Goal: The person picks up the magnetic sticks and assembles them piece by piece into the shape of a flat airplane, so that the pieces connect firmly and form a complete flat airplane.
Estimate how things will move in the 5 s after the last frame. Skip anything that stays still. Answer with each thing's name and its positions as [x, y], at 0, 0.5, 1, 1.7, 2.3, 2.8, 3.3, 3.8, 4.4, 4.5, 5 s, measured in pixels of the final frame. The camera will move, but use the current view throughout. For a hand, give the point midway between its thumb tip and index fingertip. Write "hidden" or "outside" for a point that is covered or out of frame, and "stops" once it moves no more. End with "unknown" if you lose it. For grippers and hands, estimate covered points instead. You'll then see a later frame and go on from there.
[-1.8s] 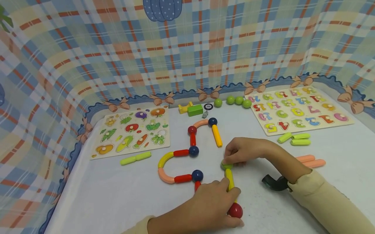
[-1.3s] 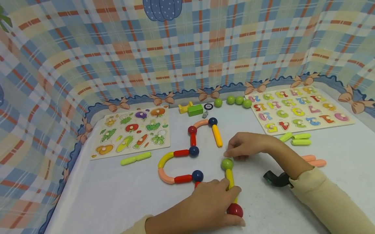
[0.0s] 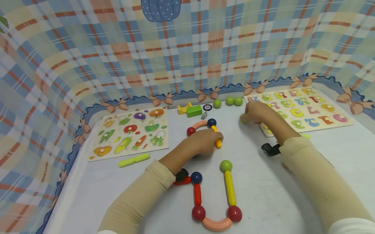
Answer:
multicolored magnetic stick assembly: [196, 177] [196, 177] [196, 177] [196, 177] [196, 177] [196, 177] [193, 153] stops
green magnetic ball: [226, 166] [226, 166] [226, 166] [226, 166] [226, 166] [226, 167] [226, 170] [224, 173] stops
green magnetic ball: [243, 118] [228, 151] [220, 151] stops
short lime green magnetic stick: [142, 157] [142, 157] [142, 157] [146, 154] [149, 151] [211, 171] [211, 173] [211, 173] [214, 173] stops
right hand: [244, 119] [231, 150] [225, 150] [230, 157] [230, 157] [227, 164] [228, 169] [226, 172] [228, 177] stops

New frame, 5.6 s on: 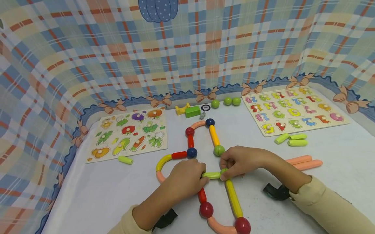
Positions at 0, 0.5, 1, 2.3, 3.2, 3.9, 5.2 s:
multicolored magnetic stick assembly: [192, 153] [192, 152] [197, 176] [197, 176] [197, 176] [198, 179] [198, 179]
short lime green magnetic stick: [125, 160] [125, 160] [125, 159] [204, 147] [205, 149] stops
long pink magnetic stick: [299, 159] [299, 159] [299, 159] [299, 159] [299, 159] [299, 159] [242, 154]
left hand: [207, 177] [201, 169] [132, 157] [206, 149] stops
right hand: [224, 174] [225, 168] [228, 151] [225, 150] [217, 147] [247, 147] [241, 155]

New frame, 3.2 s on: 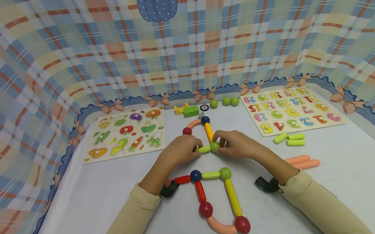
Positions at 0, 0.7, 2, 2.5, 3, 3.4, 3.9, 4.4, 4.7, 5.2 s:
multicolored magnetic stick assembly: [196, 176] [190, 153] stops
long pink magnetic stick: [297, 159] [297, 159] [241, 154] [226, 147] [231, 146] [235, 145] stops
long pink magnetic stick: [306, 164] [306, 164] [306, 164] [306, 164] [306, 164] [306, 164] [288, 165] [245, 162] [235, 164] [236, 167]
left hand: [203, 151] [203, 151] [204, 151] [204, 151] [205, 151] [215, 162] [218, 176] stops
right hand: [216, 147] [245, 147] [240, 155] [226, 149] [228, 146] [271, 152] [283, 166] [246, 162] [238, 164] [240, 167]

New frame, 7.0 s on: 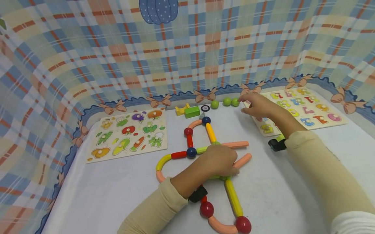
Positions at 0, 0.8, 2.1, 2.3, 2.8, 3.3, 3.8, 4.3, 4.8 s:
green magnetic ball: [235, 102] [238, 104] [254, 147] [254, 151] [254, 154] [248, 152] stops
long pink magnetic stick: [235, 144] [235, 144] [235, 144] [238, 149] [238, 151] [236, 150] stops
short lime green magnetic stick: [281, 138] [281, 138] [281, 138] [281, 138] [281, 138] [281, 138] [281, 138] [271, 142] [258, 143]
right hand: [240, 108] [236, 106] [252, 149] [253, 152] [254, 155] [252, 147] [287, 135] [270, 144] [255, 145]

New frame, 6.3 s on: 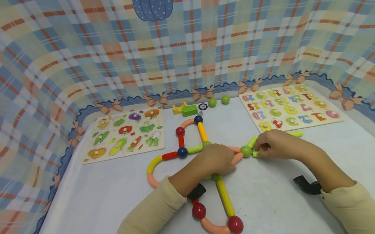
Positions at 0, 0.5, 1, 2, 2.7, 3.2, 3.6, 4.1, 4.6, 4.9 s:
green magnetic ball: [212, 103] [212, 103] [212, 103] [214, 111] [263, 129] [265, 136] stops
right hand: [258, 155] [258, 156] [253, 128] [213, 115] [256, 135] [258, 142] [260, 142] [272, 146] [289, 138] [287, 140]

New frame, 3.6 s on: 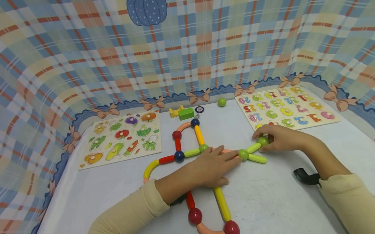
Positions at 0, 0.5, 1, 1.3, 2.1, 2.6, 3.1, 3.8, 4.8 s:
green magnetic ball: [222, 103] [222, 103] [222, 103] [222, 103] [222, 103] [222, 103] [222, 103] [224, 110] hidden
green magnetic ball: [263, 141] [261, 141] [261, 141] [261, 141] [261, 141] [261, 141] [261, 141] [248, 134] [248, 134]
short lime green magnetic stick: [254, 148] [253, 148] [253, 148] [253, 148] [253, 148] [253, 148] [253, 148] [247, 144] [246, 143]
short lime green magnetic stick: hidden hidden [290, 137] [290, 139] [273, 152] [271, 150] [271, 150] [261, 141] [261, 139]
right hand: [256, 144] [268, 148] [285, 140] [283, 142] [275, 153] [270, 144] [231, 106] [224, 112] [264, 145]

